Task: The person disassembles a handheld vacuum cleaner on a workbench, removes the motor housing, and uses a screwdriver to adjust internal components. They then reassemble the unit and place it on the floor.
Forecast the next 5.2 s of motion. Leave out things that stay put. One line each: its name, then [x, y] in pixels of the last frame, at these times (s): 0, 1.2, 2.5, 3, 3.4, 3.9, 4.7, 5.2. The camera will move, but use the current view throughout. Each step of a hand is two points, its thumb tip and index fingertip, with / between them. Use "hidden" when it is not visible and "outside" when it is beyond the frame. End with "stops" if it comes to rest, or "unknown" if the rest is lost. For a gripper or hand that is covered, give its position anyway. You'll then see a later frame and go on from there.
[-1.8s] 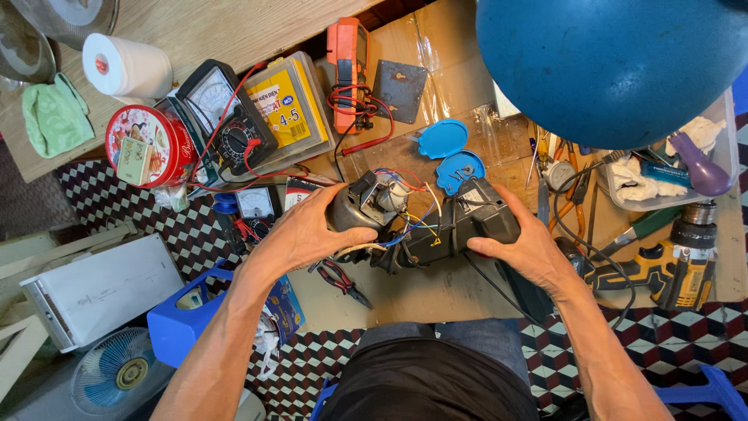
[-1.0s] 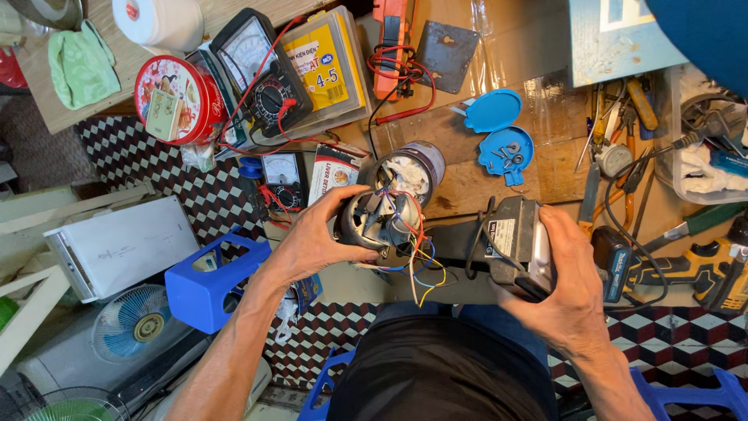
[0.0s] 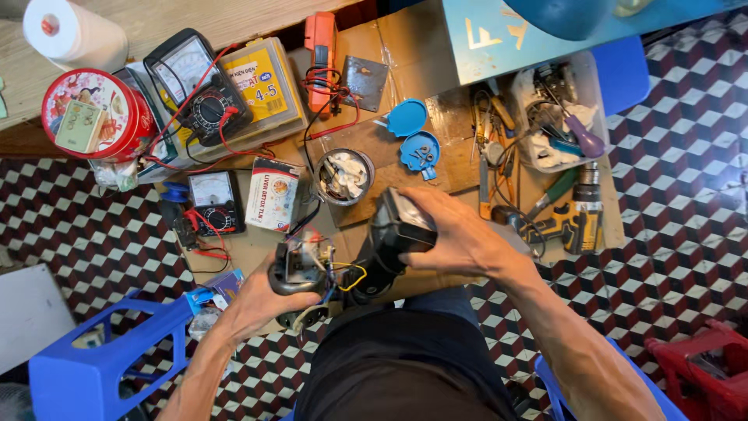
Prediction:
fan motor with dark plastic base: [351, 267] [276, 343] [303, 368] [329, 343] [340, 315] [345, 308] [309, 357] [276, 331]
red and black needle-nose pliers: [306, 267] [306, 267] [277, 254] [342, 280] [459, 275] [431, 244] [326, 307] [312, 234]
left hand: [314, 301]/[299, 263] outside/[301, 365] outside/[310, 420] [326, 411]/[342, 375] [319, 346]/[327, 314] [310, 322]/[328, 290] [271, 387]/[306, 337] [325, 366]/[211, 386]
right hand: [409, 261]/[404, 185] [567, 150]/[565, 147] [310, 266]/[291, 268] [347, 250]/[338, 241] [458, 262]/[436, 227] [413, 234]/[398, 228] [332, 293]/[330, 288] [317, 228]/[318, 224]

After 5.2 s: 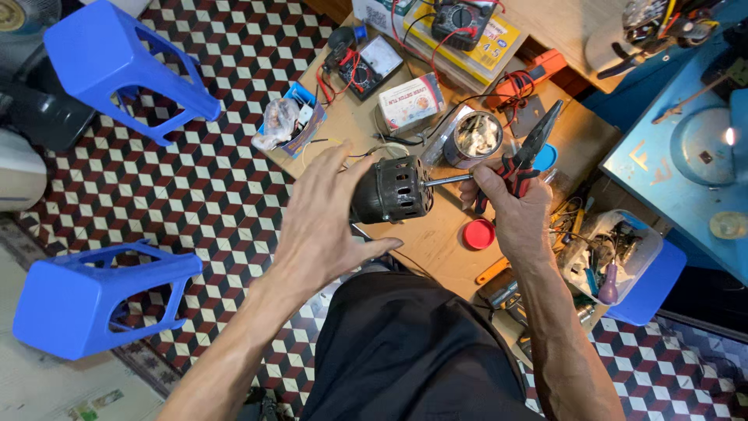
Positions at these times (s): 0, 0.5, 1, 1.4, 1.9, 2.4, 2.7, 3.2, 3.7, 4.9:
fan motor with dark plastic base: [392, 191] [415, 177] [423, 193] [449, 238] [447, 231] [458, 232] [432, 222] [414, 207] [418, 219] [390, 206]
red and black needle-nose pliers: [520, 164] [546, 166] [553, 173] [583, 224] [608, 264] [547, 241] [609, 251] [544, 238] [544, 213] [431, 243]
left hand: [384, 242]/[357, 166] [406, 220]/[404, 140] [415, 228]/[410, 156] [435, 268]/[438, 202] [438, 258]/[440, 191] [447, 261]/[452, 189] [435, 262]/[420, 182] [418, 250]/[398, 165] [420, 259]/[400, 177] [374, 245]/[398, 166]
right hand: [482, 172]/[475, 172] [503, 176]/[497, 172] [514, 182]/[507, 185] [543, 230]/[532, 233] [571, 252]/[608, 240] [534, 250]/[571, 231] [571, 250]/[557, 235] [536, 228]/[522, 224] [525, 234]/[516, 243] [466, 217]/[462, 220]

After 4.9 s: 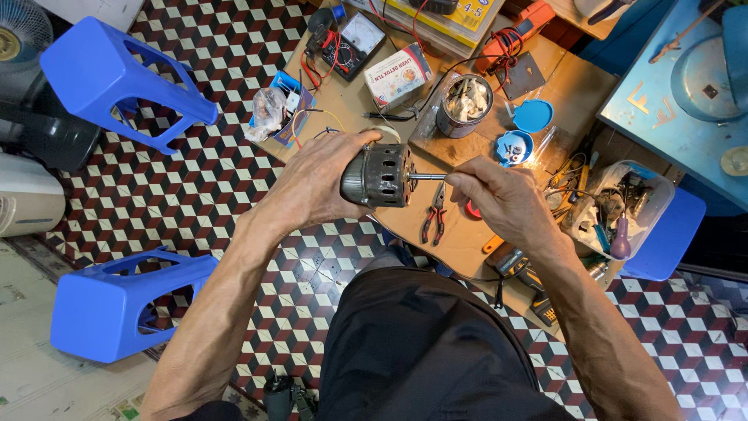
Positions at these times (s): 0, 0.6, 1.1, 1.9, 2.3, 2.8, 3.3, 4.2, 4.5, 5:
fan motor with dark plastic base: [376, 175] [383, 164] [390, 164] [390, 161] [395, 160] [396, 160] [394, 160] [358, 180] [353, 190] [359, 197]
left hand: [365, 218]/[378, 134] [388, 209]/[380, 123] [395, 201]/[389, 125] [394, 201]/[391, 123] [399, 201]/[392, 121] [402, 199]/[391, 122] [401, 202]/[390, 122] [305, 173]/[340, 177] [310, 173]/[337, 180] [333, 182]/[352, 183]
right hand: [454, 178]/[452, 183] [449, 177]/[462, 186] [463, 174]/[471, 199] [450, 184]/[466, 182] [469, 169]/[479, 195] [469, 157]/[483, 201] [462, 182]/[471, 186] [430, 211]/[442, 233] [422, 229]/[430, 221] [425, 241]/[430, 239]

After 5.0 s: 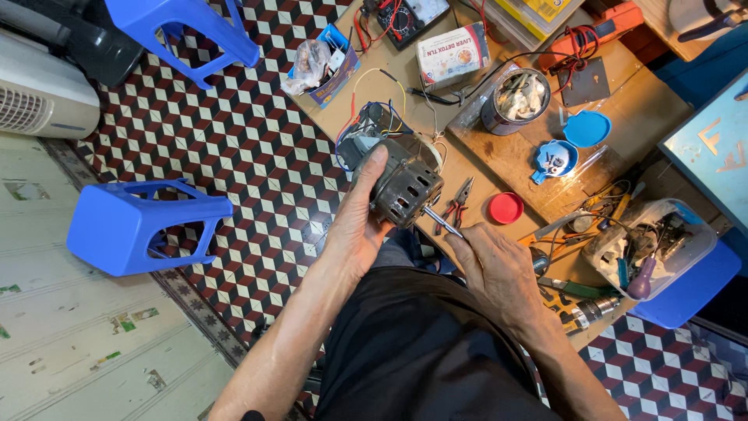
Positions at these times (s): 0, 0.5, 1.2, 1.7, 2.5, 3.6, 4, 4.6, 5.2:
fan motor with dark plastic base: [395, 181] [454, 177] [452, 171] [436, 167] [421, 160] [433, 175] [433, 180] [442, 172] [434, 165]
red and black needle-nose pliers: [455, 207] [455, 207] [455, 207] [455, 207] [455, 207] [455, 207] [455, 207] [455, 207] [462, 230]
left hand: [373, 160]/[390, 164] [434, 165]/[431, 157] [428, 158]/[424, 151] [406, 150]/[415, 150] [393, 139]/[411, 141] [428, 208]/[449, 117] [432, 216]/[441, 142] [445, 204]/[452, 128] [422, 202]/[441, 123]
right hand: [453, 242]/[458, 241] [518, 231]/[514, 231] [538, 206]/[534, 249] [508, 213]/[509, 227] [508, 186]/[509, 236] [500, 207]/[504, 211] [507, 202]/[504, 213] [528, 169]/[524, 205] [473, 213]/[482, 220]

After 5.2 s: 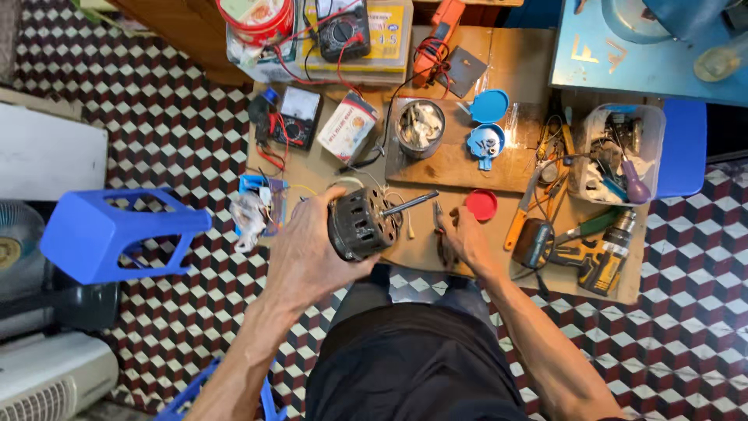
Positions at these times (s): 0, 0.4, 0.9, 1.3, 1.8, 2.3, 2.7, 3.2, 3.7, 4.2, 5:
fan motor with dark plastic base: [361, 223] [375, 204] [394, 178] [367, 180] [312, 261] [437, 306] [458, 201] [455, 197] [438, 180] stops
red and black needle-nose pliers: [444, 234] [452, 256] [441, 279] [417, 289] [410, 333] outside [546, 329] [527, 321] [501, 107] [493, 104] [490, 109]
left hand: [376, 257]/[341, 191] [375, 234]/[368, 156] [394, 164]/[389, 121] [386, 174]/[375, 131] [287, 248]/[280, 202] [409, 287]/[404, 229] [460, 137]/[451, 112] [459, 150]/[440, 106] [452, 147]/[427, 100] [444, 145]/[420, 106] [450, 142]/[426, 101]
right hand: [440, 217]/[452, 216] [454, 243]/[457, 246] [446, 260]/[439, 262] [415, 265]/[409, 276] [411, 312]/[408, 313] [538, 398]/[533, 399] [555, 306]/[544, 328] [530, 296]/[519, 308] [482, 106]/[478, 116] [473, 106]/[472, 119] [477, 104]/[477, 116]

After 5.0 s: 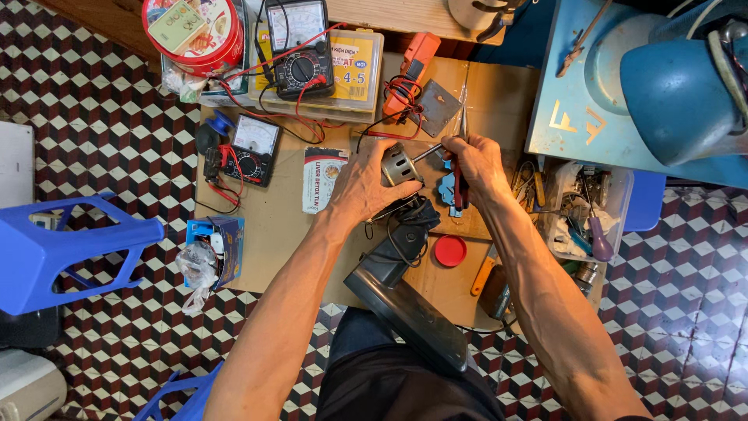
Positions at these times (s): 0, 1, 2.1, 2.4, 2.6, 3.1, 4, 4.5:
fan motor with dark plastic base: [404, 222] [399, 216] [404, 227] [403, 229] [403, 228] [405, 231] [401, 245] [398, 237]
red and black needle-nose pliers: [460, 164] [500, 150] [454, 188] [442, 221] [459, 215] [439, 241] stops
small blue flip-lid screw container: [450, 189] [450, 189] [450, 189] [450, 189] [450, 189] [483, 188] [640, 257] [747, 206]
left hand: [417, 189]/[393, 141] [415, 185]/[387, 139] [412, 199]/[388, 151] [412, 202]/[387, 153] [412, 202]/[387, 153] [414, 203]/[390, 154] [411, 208]/[383, 160] [405, 205]/[376, 159]
right hand: [447, 142]/[447, 154] [490, 171]/[496, 162] [449, 202]/[449, 217] [436, 220]/[434, 232] [452, 222]/[449, 239] [461, 201]/[505, 186] [592, 258]/[649, 244] [683, 203]/[732, 215]

